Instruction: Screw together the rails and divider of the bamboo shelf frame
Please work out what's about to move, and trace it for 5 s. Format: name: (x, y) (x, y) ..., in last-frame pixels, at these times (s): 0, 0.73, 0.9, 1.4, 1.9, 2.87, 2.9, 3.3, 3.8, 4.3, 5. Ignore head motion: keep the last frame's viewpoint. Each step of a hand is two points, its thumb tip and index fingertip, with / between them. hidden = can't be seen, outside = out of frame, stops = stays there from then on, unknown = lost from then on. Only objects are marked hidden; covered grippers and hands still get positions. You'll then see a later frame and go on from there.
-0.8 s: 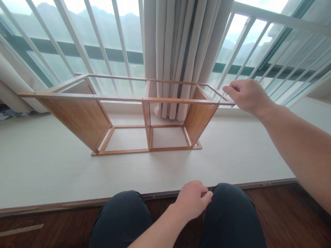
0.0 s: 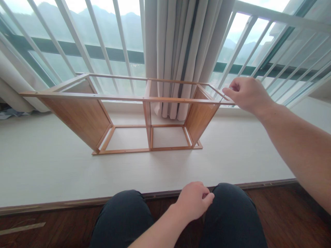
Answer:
right hand: (225, 92)/(232, 95) (230, 94)/(222, 93) (231, 91)/(222, 93) (226, 90)/(222, 96) (223, 87)/(227, 97) (226, 89)/(225, 89) (226, 89)/(225, 89) (225, 89)/(238, 95) (228, 87)/(228, 90) (222, 86)/(228, 90) (225, 88)/(235, 97)

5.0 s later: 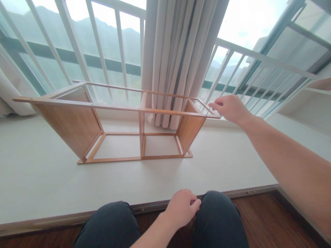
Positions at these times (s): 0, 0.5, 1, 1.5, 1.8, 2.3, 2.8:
right hand: (210, 105)/(218, 112) (214, 105)/(207, 104) (209, 108)/(210, 111) (208, 105)/(210, 111) (207, 105)/(212, 113) (208, 108)/(208, 114) (214, 113)/(206, 114)

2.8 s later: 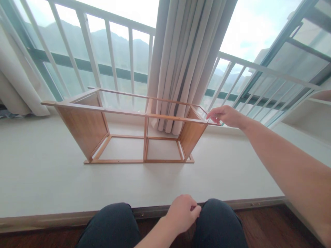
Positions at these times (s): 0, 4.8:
left hand: (200, 208)/(198, 219) (144, 111)/(143, 114)

